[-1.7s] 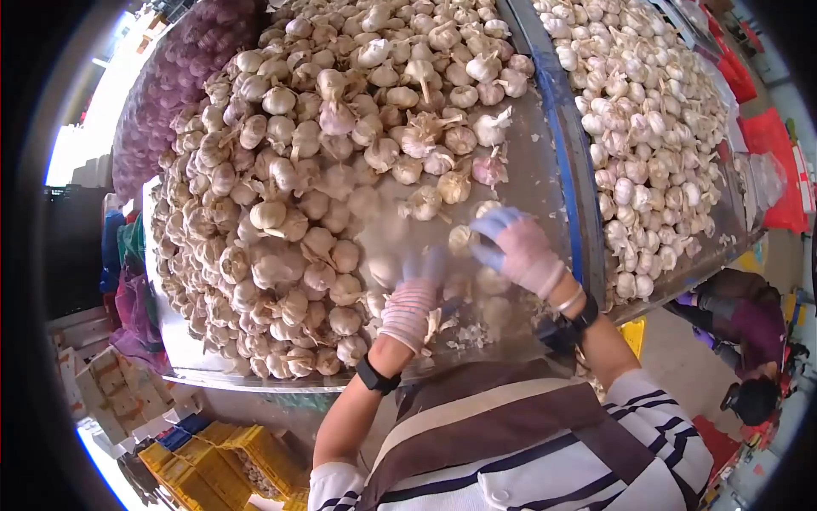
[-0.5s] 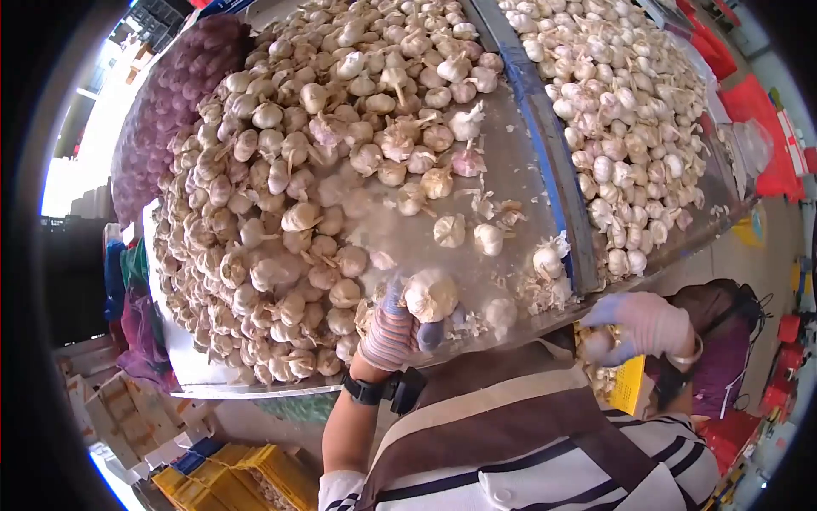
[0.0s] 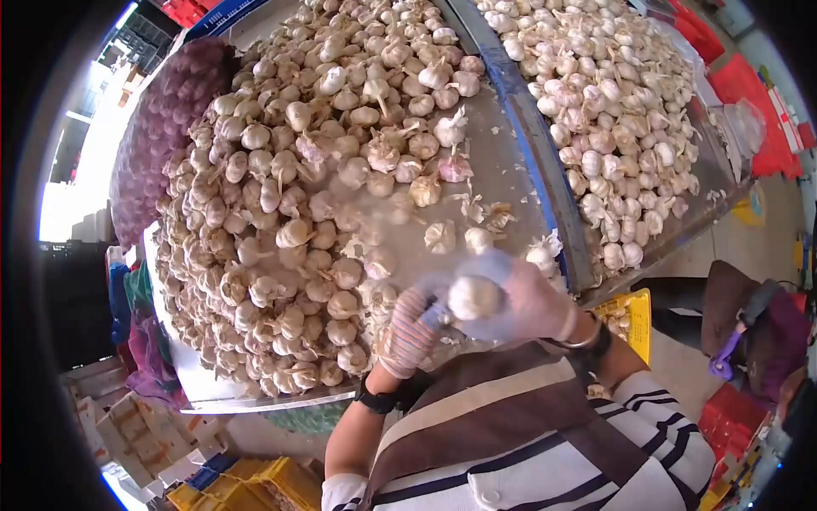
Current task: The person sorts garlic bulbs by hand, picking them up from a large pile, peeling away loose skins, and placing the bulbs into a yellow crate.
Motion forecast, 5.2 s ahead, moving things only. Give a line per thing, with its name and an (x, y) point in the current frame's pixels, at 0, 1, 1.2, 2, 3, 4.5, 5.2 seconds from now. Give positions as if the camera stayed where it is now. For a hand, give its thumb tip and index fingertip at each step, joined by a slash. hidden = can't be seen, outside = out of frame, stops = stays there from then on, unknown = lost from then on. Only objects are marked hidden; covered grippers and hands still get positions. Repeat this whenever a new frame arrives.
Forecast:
large white garlic bulb: (474, 298) (609, 190) hidden hidden hidden hidden hidden
flaky garlic bulb: (540, 257) (540, 257) (543, 259) (511, 238) hidden hidden hidden
tan garlic bulb: (397, 208) hidden hidden (455, 265) hidden hidden hidden
white garlic bulb: hidden hidden hidden hidden hidden (385, 252) (449, 247)
left hand: (457, 304)/(455, 277) (510, 292)/(505, 266) (410, 220)/(403, 206) (443, 251)/(453, 232) (510, 255)/(520, 208) (386, 317)/(381, 288) (431, 303)/(399, 255)
right hand: (474, 327)/(470, 273) (613, 162)/(589, 162) (556, 243)/(554, 239) (537, 212)/(495, 225) (518, 221)/(510, 194) (385, 270)/(375, 257) (464, 243)/(428, 243)

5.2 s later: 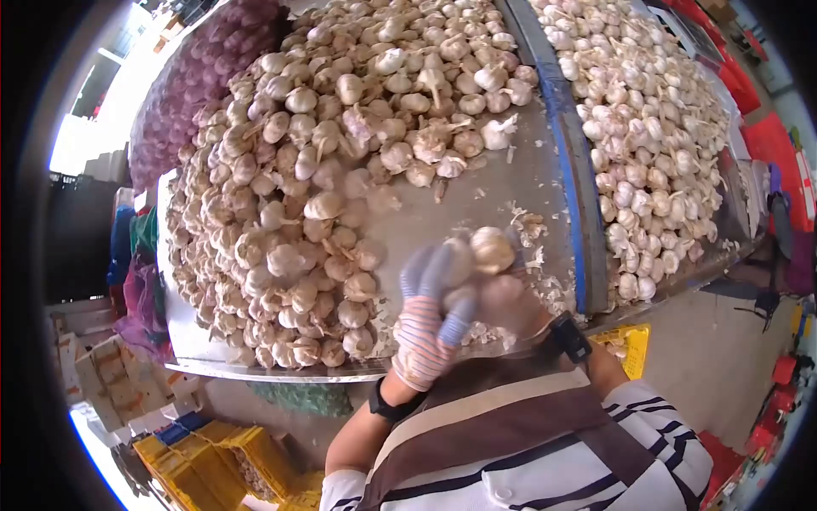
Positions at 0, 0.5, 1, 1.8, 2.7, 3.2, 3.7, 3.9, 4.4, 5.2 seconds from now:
white garlic bulb: hidden hidden hidden (471, 264) (495, 216) hidden hidden hidden hidden hidden
rooted garlic bulb: hidden hidden hidden (407, 301) (453, 237) hidden hidden hidden hidden hidden
round garlic bulb: hidden hidden hidden hidden hidden hidden (449, 262) (449, 262) (475, 272) (671, 247)
left hand: (466, 300)/(444, 247) (375, 307)/(372, 288) (338, 311)/(345, 314) (377, 296)/(419, 283) (442, 311)/(411, 258) (325, 323)/(288, 301) (279, 282)/(256, 263) (283, 270)/(266, 247) (350, 281)/(329, 251) (582, 381)/(622, 345)
right hand: (507, 247)/(472, 241) (547, 209)/(518, 183) (419, 299)/(400, 276) (500, 239)/(440, 256) (519, 212)/(469, 218) (579, 114)/(533, 104) (546, 190)/(531, 175) (534, 209)/(522, 198) (481, 289)/(476, 263) (684, 244)/(668, 218)

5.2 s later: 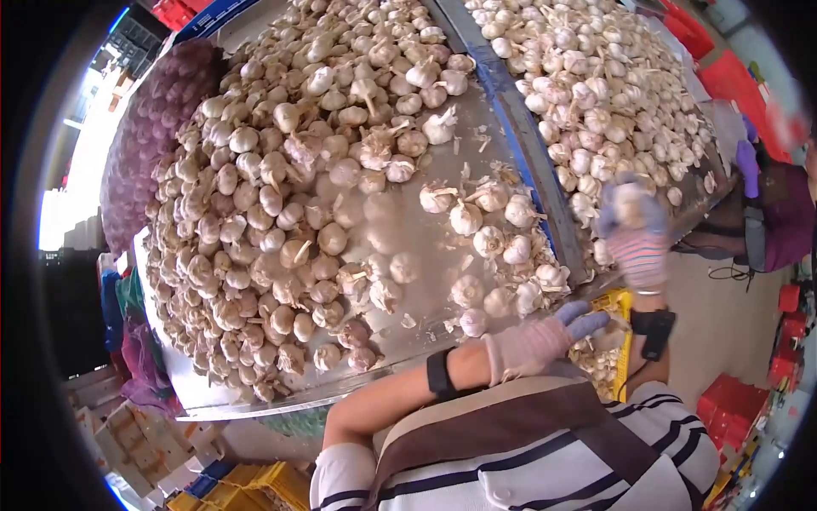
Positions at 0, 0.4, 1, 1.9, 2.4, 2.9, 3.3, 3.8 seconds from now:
round garlic bulb: (629, 204) (581, 236) hidden hidden hidden hidden hidden hidden
white garlic bulb: (466, 218) (466, 212) (425, 236) (450, 227) hidden hidden hidden hidden
stemmed garlic bulb: (492, 195) (492, 195) (481, 198) (425, 202) hidden hidden hidden hidden
white garlic bulb: hidden hidden hidden hidden hidden (419, 249) (429, 265) (556, 188)
left hand: (567, 360)/(601, 316) (467, 233)/(468, 216) (405, 219)/(430, 219) (383, 254)/(380, 231) (484, 259)/(496, 236) (436, 260)/(428, 224) (455, 286)/(420, 244) (469, 286)/(458, 249)
right hand: (646, 198)/(623, 175) (582, 229)/(565, 228) (477, 205)/(477, 186) (451, 184)/(420, 204) (589, 150)/(599, 125) (527, 218)/(524, 211) (490, 284)/(490, 240) (609, 187)/(568, 174)

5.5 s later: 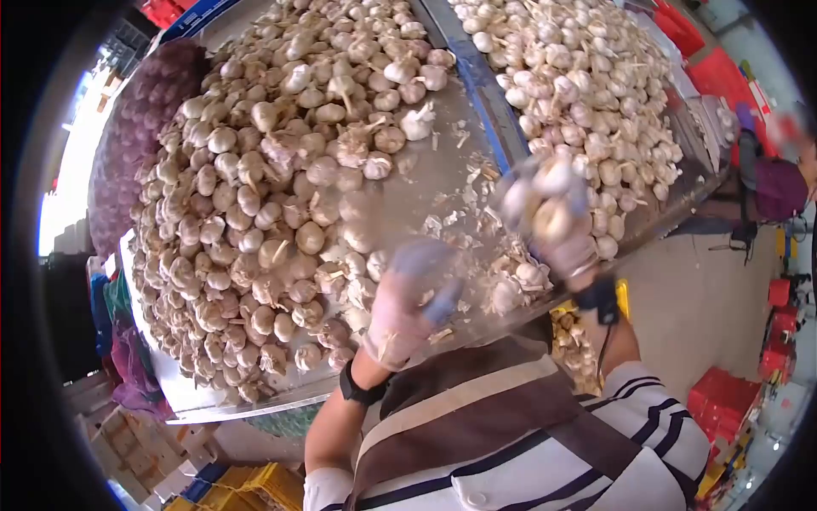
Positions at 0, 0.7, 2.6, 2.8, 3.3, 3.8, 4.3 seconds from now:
left hand: (453, 283)/(450, 252) (475, 292)/(478, 267) (321, 239)/(305, 210) (262, 276)/(233, 255) (408, 299)/(373, 253) (347, 250)/(343, 235) (313, 285)/(295, 262)
right hand: (562, 158)/(527, 161) (520, 284)/(511, 259) (512, 269)/(509, 231) (339, 244)/(321, 212) (443, 234)/(416, 211) (425, 220)/(417, 195) (577, 308)/(564, 273)

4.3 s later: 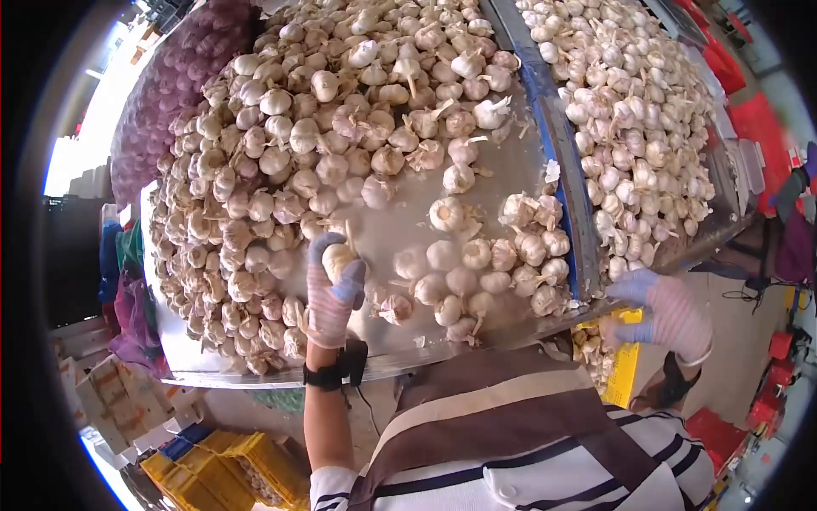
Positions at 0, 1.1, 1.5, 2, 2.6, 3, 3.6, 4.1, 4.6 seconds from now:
white garlic bulb: (458, 178) (458, 178) (452, 178) (494, 269) hidden hidden hidden hidden hidden
large white garlic bulb: hidden hidden hidden hidden hidden hidden hidden (418, 231) (530, 270)
small garlic bulb: hidden hidden hidden hidden hidden hidden (418, 148) (553, 177) hidden
left hand: (363, 266)/(345, 239) (415, 270)/(404, 262) (408, 281)/(402, 250) (450, 258)/(421, 216) (416, 183)/(403, 143) (427, 224)/(429, 198) (415, 207)/(412, 184) (400, 220)/(419, 215) (507, 263)/(510, 253)
right hand: (616, 325)/(609, 291) (567, 296)/(554, 266) (443, 187)/(442, 168) (514, 236)/(460, 219) (689, 112)/(718, 98) (426, 138)/(417, 116) (419, 147)/(412, 136) (545, 195)/(545, 161) (512, 292)/(514, 241)

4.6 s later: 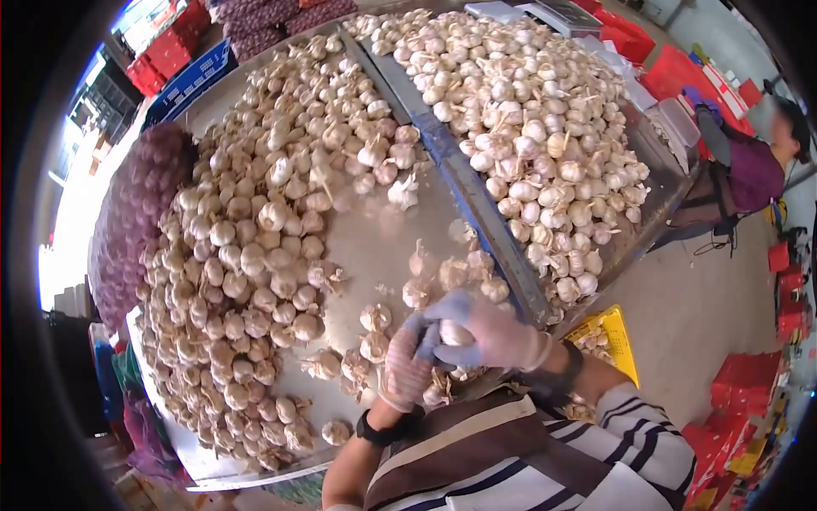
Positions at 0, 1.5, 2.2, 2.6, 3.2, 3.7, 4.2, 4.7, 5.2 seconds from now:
small garlic bulb: hidden (391, 285) (556, 333) hidden hidden hidden hidden hidden hidden
flaky garlic bulb: hidden hidden hidden hidden hidden (313, 384) (310, 390) (427, 203) hidden
left hand: (436, 330)/(440, 319) (370, 355)/(372, 337) (397, 348)/(402, 321) (416, 348)/(381, 312) (336, 375)/(319, 348) (285, 377)/(315, 363) (307, 386)/(309, 372) (372, 391)/(371, 367) (373, 369)/(376, 362)
right hand: (441, 356)/(428, 314) (397, 293)/(389, 275) (552, 350)/(519, 322) (418, 310)/(383, 346) (359, 261)/(348, 262) (346, 348)/(342, 346) (393, 363)/(373, 348) (473, 189)/(441, 181) (441, 329)/(440, 308)

